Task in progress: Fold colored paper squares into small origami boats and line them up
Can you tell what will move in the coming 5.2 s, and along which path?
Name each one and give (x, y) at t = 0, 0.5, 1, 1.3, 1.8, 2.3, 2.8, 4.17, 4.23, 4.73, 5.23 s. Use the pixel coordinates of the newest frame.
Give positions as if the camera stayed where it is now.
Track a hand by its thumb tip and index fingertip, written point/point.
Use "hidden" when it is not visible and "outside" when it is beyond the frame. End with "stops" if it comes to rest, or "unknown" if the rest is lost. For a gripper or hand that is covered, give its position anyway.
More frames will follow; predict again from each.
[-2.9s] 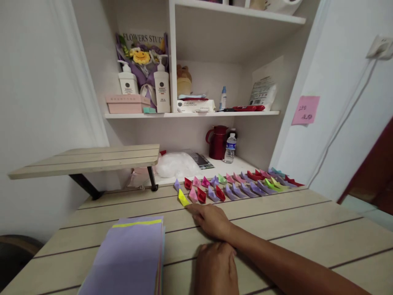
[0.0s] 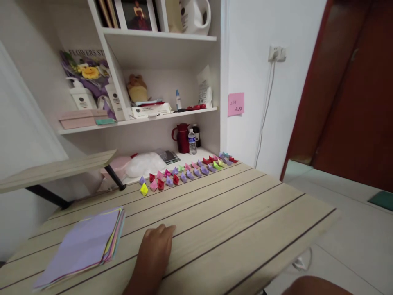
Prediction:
lavender paper square: (83, 245) (83, 245) (83, 245) (85, 245) (82, 242) (83, 243) (82, 250) (83, 246) (80, 242) (172, 213) (215, 263)
left hand: (167, 239)/(176, 233) outside/(50, 292) outside/(43, 281) outside/(37, 285) outside/(47, 279) outside/(49, 278) outside/(48, 278) outside/(67, 263) outside/(55, 266) unknown

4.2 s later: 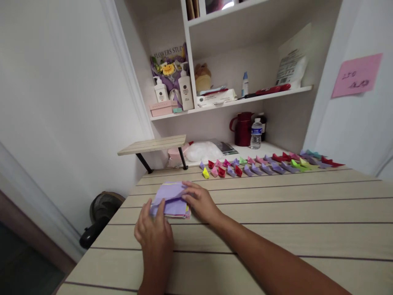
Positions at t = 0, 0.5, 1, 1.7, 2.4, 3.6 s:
lavender paper square: (170, 194) (248, 197) (309, 266) (322, 283) (301, 265) (292, 276)
right hand: (182, 196)/(181, 197) (267, 176)/(258, 178) outside/(345, 279) outside/(356, 266) (341, 282)/(310, 245) (306, 266)/(319, 269)

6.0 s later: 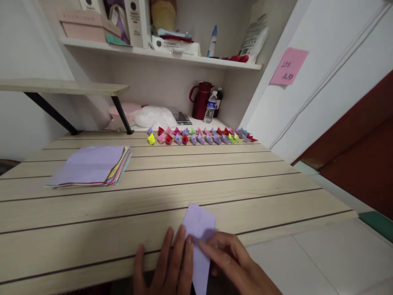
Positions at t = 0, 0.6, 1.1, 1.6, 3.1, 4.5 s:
lavender paper square: (198, 238) (192, 262) (192, 236) (192, 231) (185, 225) (185, 224)

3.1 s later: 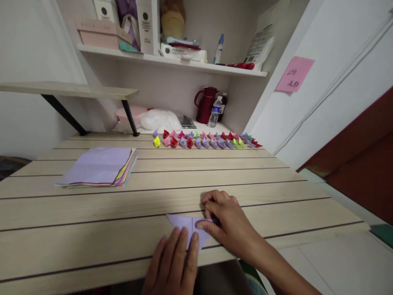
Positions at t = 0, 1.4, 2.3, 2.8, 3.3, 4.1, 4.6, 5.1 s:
lavender paper square: (192, 229) (191, 228) (192, 240) (194, 240) (200, 200) (198, 163) (199, 163) (195, 161)
left hand: (185, 263)/(196, 237) (193, 264)/(196, 237) unknown
right hand: (197, 225)/(209, 222) outside/(200, 238) (203, 232)/(197, 217) (194, 237)/(192, 230) (195, 189)/(203, 188) (201, 154)/(205, 158) (201, 153)/(205, 159) (213, 144)/(207, 156)

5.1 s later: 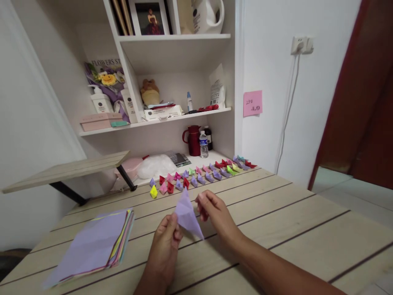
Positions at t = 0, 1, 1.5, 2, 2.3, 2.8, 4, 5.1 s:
lavender paper square: (188, 216) (198, 225) (196, 223) (198, 217) (197, 217) (201, 235) (199, 247) (207, 255)
left hand: (180, 215)/(177, 225) (188, 218)/(182, 233) (186, 212)/(186, 230) (191, 215)/(193, 227) (191, 216)/(192, 231) (179, 223)/(179, 229) (186, 250)/(199, 235) (200, 251)/(205, 246)
right hand: (199, 194)/(199, 205) (195, 216)/(188, 198) (195, 225)/(193, 211) (191, 219)/(194, 212) (193, 219)/(193, 211) (196, 230)/(197, 223) (208, 252)/(197, 232) (206, 239)/(205, 240)

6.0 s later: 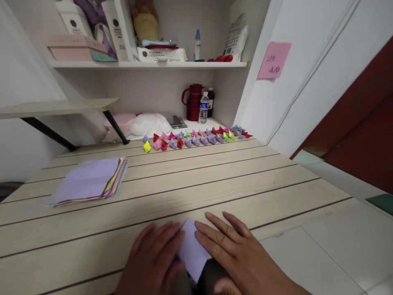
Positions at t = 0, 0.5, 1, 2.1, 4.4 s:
left hand: (176, 261)/(186, 233) (184, 273)/(187, 251) (181, 270)/(195, 251) (186, 276)/(188, 238) unknown
right hand: outside/(194, 238) (215, 270)/(193, 236) (194, 282)/(181, 233) (203, 260)/(192, 242) (204, 276)/(196, 233)

